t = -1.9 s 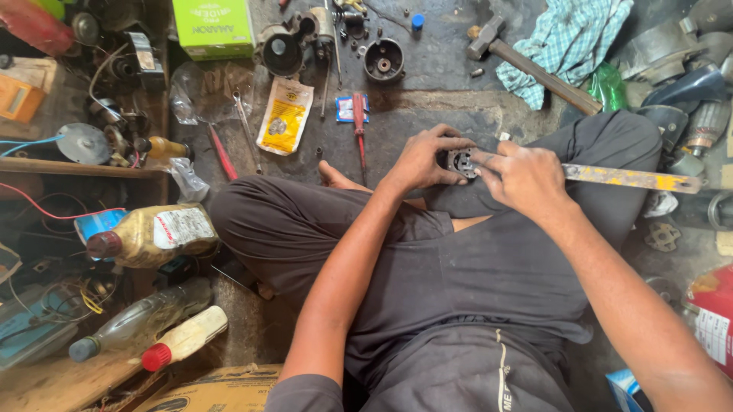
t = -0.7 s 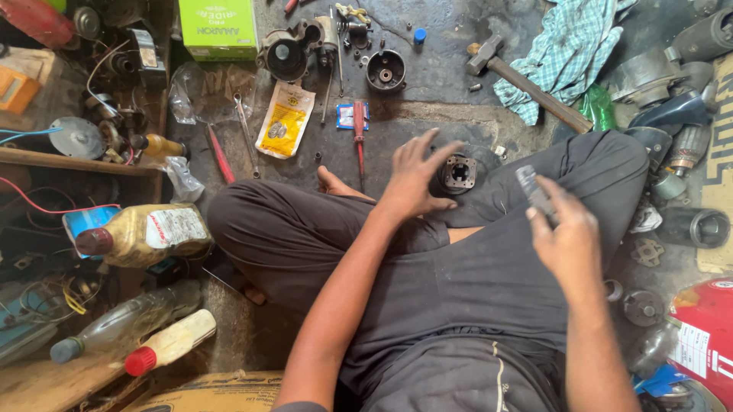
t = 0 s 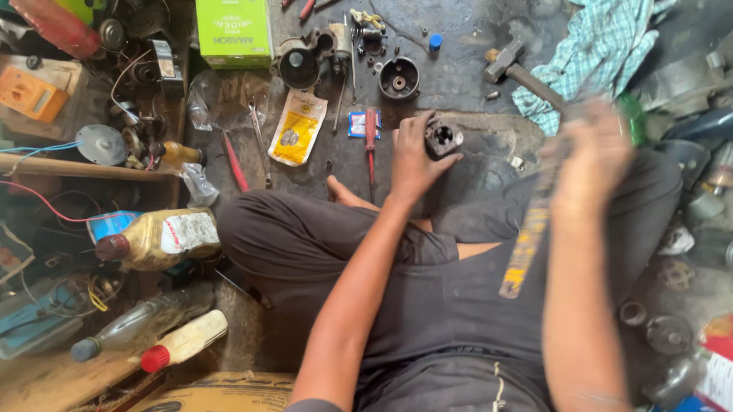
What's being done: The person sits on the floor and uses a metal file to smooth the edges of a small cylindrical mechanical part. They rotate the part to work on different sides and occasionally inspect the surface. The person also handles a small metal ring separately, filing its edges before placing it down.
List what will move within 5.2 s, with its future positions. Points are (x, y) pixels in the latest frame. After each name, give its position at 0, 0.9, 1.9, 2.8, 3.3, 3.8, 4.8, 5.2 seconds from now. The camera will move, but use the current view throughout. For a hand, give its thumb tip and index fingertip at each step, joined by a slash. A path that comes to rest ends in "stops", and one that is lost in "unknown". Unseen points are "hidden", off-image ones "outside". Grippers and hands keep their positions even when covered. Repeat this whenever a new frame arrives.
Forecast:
flat metal file blade with yellow paint: (536, 212) (469, 171) (470, 174) (475, 180) (486, 183) (484, 181) (466, 174) (466, 179)
left hand: (456, 157)/(432, 116) (448, 152)/(440, 115) (448, 156)/(444, 113) (449, 157)/(447, 117) (449, 164)/(457, 117) (459, 162)/(458, 120) (452, 160)/(448, 117) (454, 159)/(448, 118)
right hand: (571, 125)/(586, 102) (457, 126)/(458, 100) (457, 128)/(458, 102) (461, 128)/(463, 102) (470, 136)/(471, 111) (480, 136)/(483, 110) (465, 132)/(470, 106) (463, 137)/(467, 112)

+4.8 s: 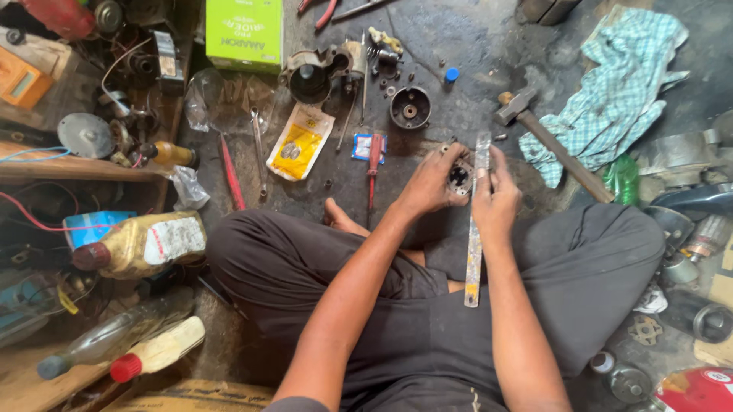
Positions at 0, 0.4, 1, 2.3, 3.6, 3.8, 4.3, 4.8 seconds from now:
flat metal file blade with yellow paint: (476, 221) (476, 226) (476, 226) (475, 224) (474, 235) (474, 244) (475, 228) (475, 248)

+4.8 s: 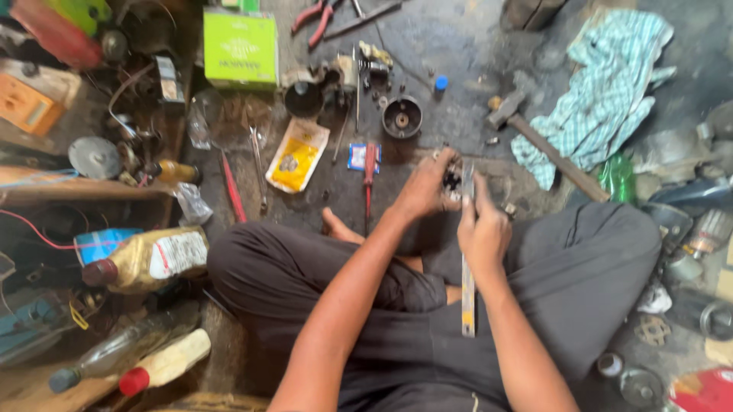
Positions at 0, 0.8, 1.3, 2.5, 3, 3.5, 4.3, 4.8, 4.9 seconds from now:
flat metal file blade with yellow paint: (467, 248) (467, 232) (466, 247) (467, 228) (463, 247) (461, 249) (471, 264) (472, 229) (475, 244)

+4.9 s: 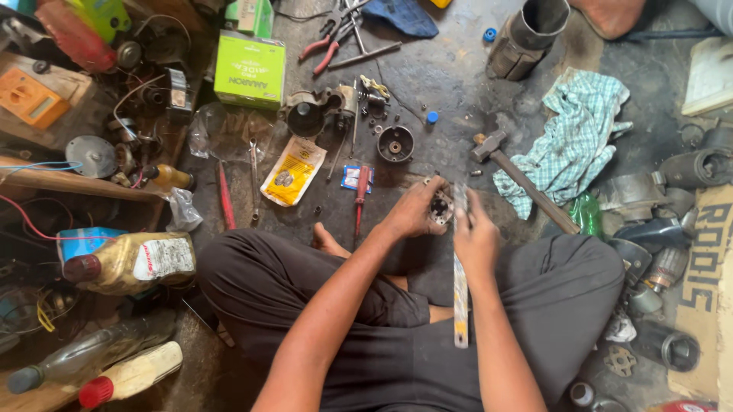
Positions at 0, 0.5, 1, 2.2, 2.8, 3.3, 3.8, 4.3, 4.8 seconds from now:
flat metal file blade with yellow paint: (460, 264) (463, 256) (453, 264) (452, 256) (442, 261) (441, 264) (435, 258) (439, 256) (438, 244)
small cylindrical metal part: (441, 206) (436, 209) (430, 209) (433, 195) stops
left hand: (443, 226)/(445, 185) (445, 233)/(426, 179) (443, 229)/(435, 187) (435, 214)/(441, 174) (443, 207)/(431, 166) (440, 203)/(434, 171) stops
right hand: (461, 207)/(471, 184) (474, 213)/(481, 198) (453, 220)/(458, 195) (445, 210)/(448, 185) (446, 219)/(454, 196) (441, 225)/(444, 201) (438, 212)/(444, 187) stops

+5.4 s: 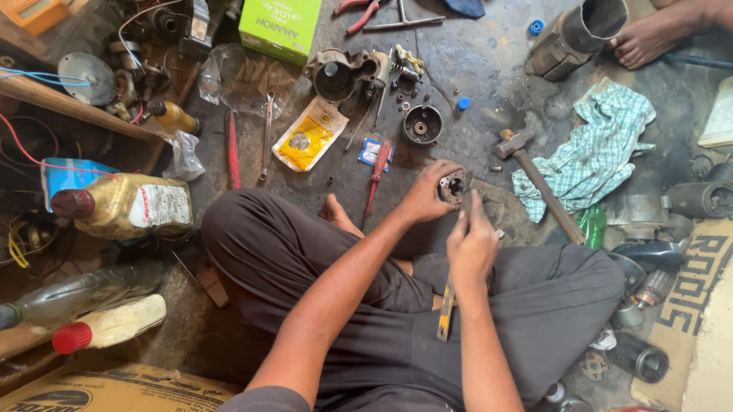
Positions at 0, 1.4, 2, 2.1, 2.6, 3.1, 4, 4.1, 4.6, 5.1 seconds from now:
flat metal file blade with yellow paint: (455, 257) (456, 240) (457, 231) (456, 237) (455, 253) (459, 231) (457, 250) (463, 229) (460, 246) (454, 230)
right hand: (464, 207)/(476, 182) (468, 194)/(481, 169) (466, 199)/(482, 177) (468, 198)/(483, 174) (467, 195)/(480, 170) (465, 196)/(477, 171) (468, 192)/(480, 168) (469, 192)/(482, 168) (471, 194)/(486, 171) (457, 208)/(473, 181)

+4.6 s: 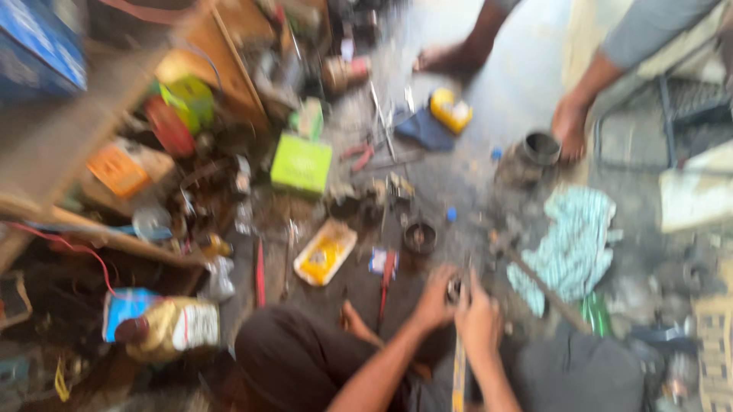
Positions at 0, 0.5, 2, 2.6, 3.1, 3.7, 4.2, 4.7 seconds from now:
flat metal file blade with yellow paint: (463, 338) (456, 324) (461, 339) (461, 333) (466, 343) (468, 326) (470, 343) (472, 330)
right hand: (463, 288)/(471, 267) (454, 302)/(463, 276) (462, 288)/(469, 269) (462, 289)/(469, 269) (464, 292)/(468, 270) (465, 292)/(469, 269) (464, 289)/(466, 265) (465, 295)/(465, 271)

